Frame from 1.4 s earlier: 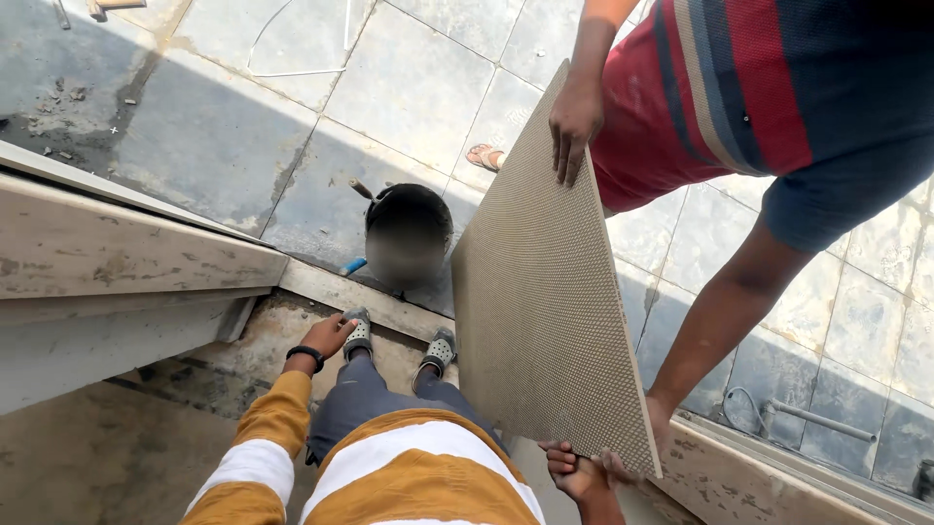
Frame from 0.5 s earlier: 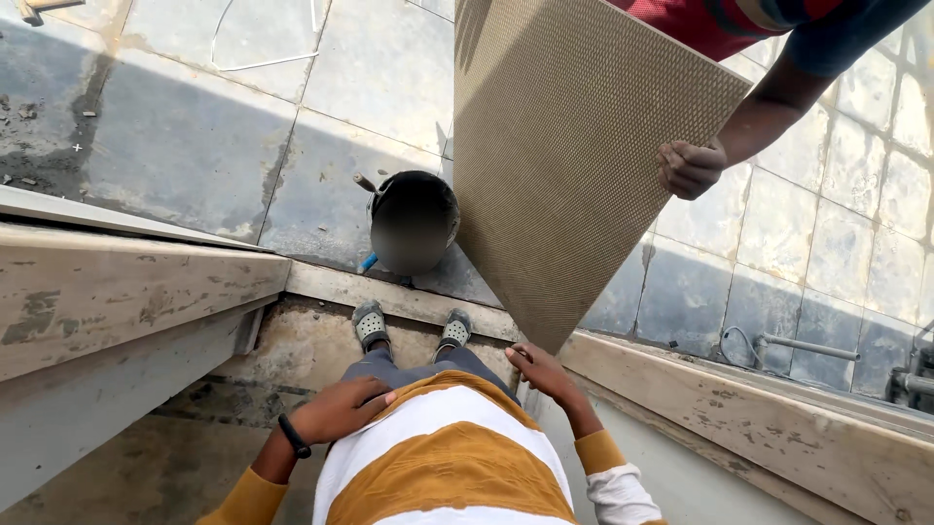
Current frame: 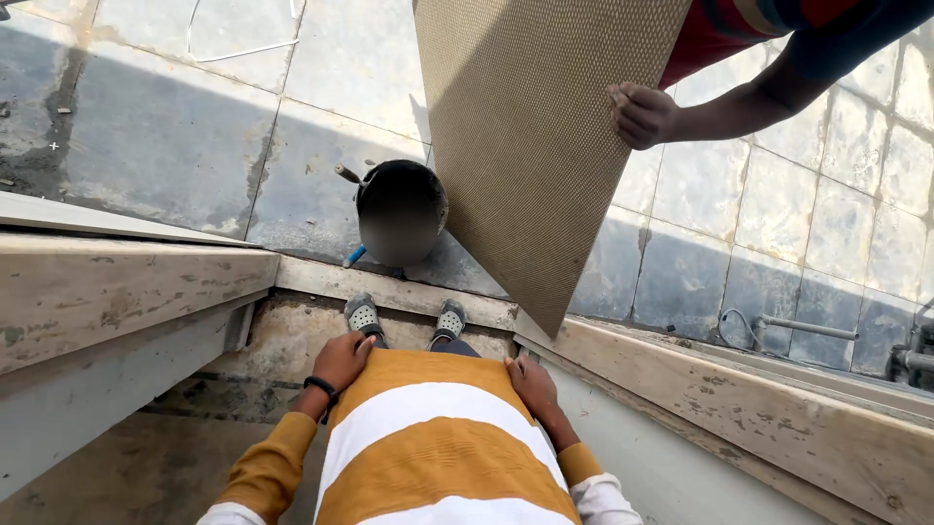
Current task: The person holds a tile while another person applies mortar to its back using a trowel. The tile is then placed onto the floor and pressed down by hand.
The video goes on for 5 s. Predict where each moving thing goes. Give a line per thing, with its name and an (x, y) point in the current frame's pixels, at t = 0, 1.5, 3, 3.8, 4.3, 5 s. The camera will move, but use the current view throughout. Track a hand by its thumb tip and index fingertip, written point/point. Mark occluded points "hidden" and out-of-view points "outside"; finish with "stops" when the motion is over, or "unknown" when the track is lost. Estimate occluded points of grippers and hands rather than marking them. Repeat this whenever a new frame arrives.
left hand: (373, 339)/(363, 350) (360, 466)/(356, 471) (313, 401)/(319, 409) (325, 371)/(331, 379) (312, 368)/(319, 369) (310, 381)/(315, 380)
right hand: (503, 364)/(513, 378) (506, 343)/(510, 358) (509, 339)/(512, 354) (503, 343)/(507, 359) (501, 335)/(504, 350) (520, 367)/(529, 378)

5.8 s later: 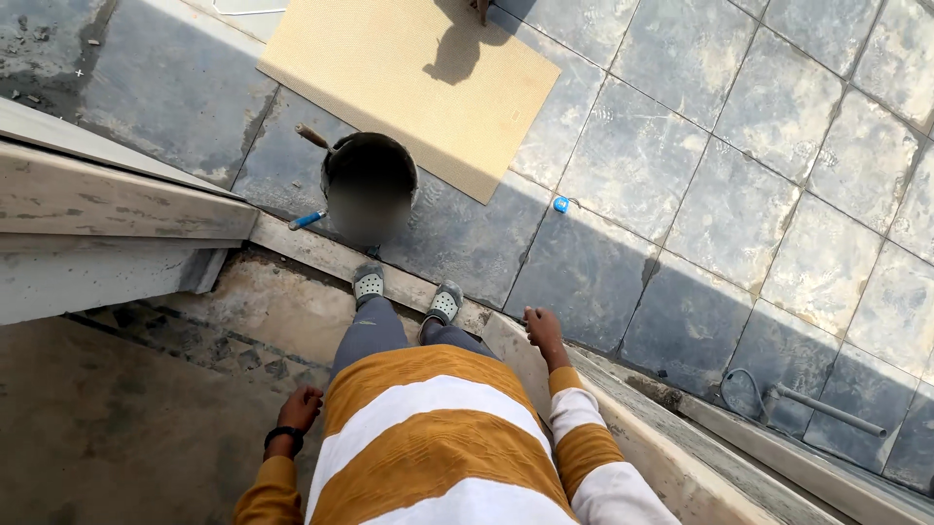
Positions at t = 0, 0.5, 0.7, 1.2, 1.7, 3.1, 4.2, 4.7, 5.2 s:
left hand: (317, 392)/(321, 392) (334, 330)/(334, 326) (396, 324)/(394, 319) (387, 329)/(384, 325) (378, 333)/(380, 329) (335, 386)/(325, 384) (346, 492)/(356, 465) (329, 489)/(328, 477) outside/(332, 518)
right hand: (525, 307)/(525, 322) (512, 339)/(517, 350) (521, 325)/(520, 338) (515, 315)/(516, 329) (518, 328)/(518, 340) (522, 329)/(524, 344) (520, 340)/(523, 354) (516, 366)/(518, 375) (506, 348)/(504, 352)

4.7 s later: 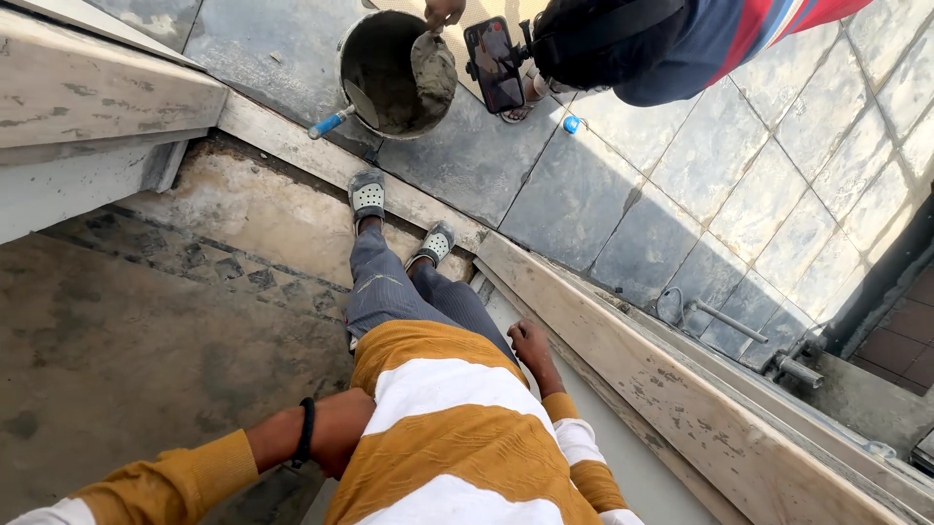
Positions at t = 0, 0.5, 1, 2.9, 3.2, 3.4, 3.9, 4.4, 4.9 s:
left hand: (352, 470)/(348, 457) (354, 509)/(351, 493) (301, 510)/(296, 505) unknown
right hand: (511, 327)/(510, 335) (501, 308)/(497, 311) (474, 352)/(470, 357) (526, 242)/(524, 247) (528, 236)/(526, 241) (534, 248)/(531, 253) (539, 256)/(537, 261) (542, 247)/(540, 252) (547, 241)/(544, 245)

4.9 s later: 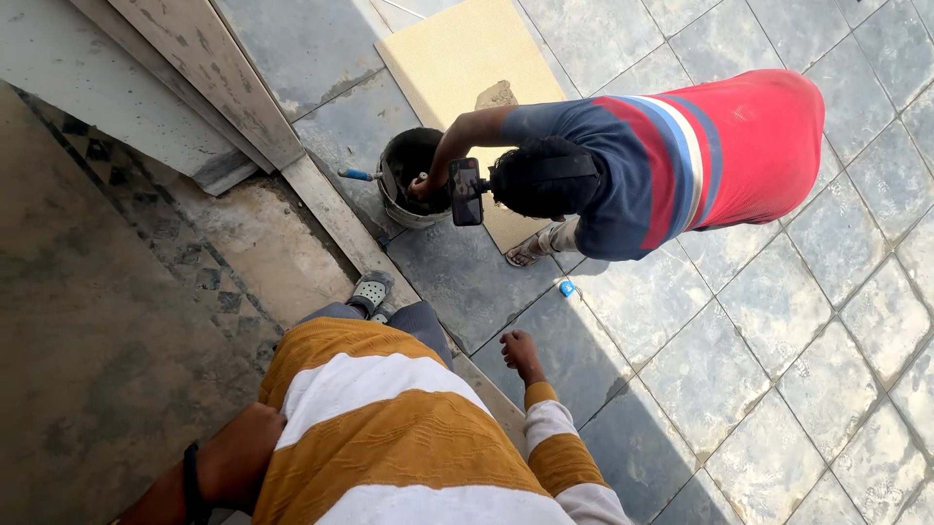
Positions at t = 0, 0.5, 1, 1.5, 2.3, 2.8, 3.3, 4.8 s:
left hand: (283, 502)/(278, 456) (272, 499)/(261, 461) (275, 499)/(264, 469) (274, 503)/(267, 470) (275, 500)/(263, 475) (271, 504)/(261, 477) (267, 506)/(253, 481) (267, 481)/(254, 471)

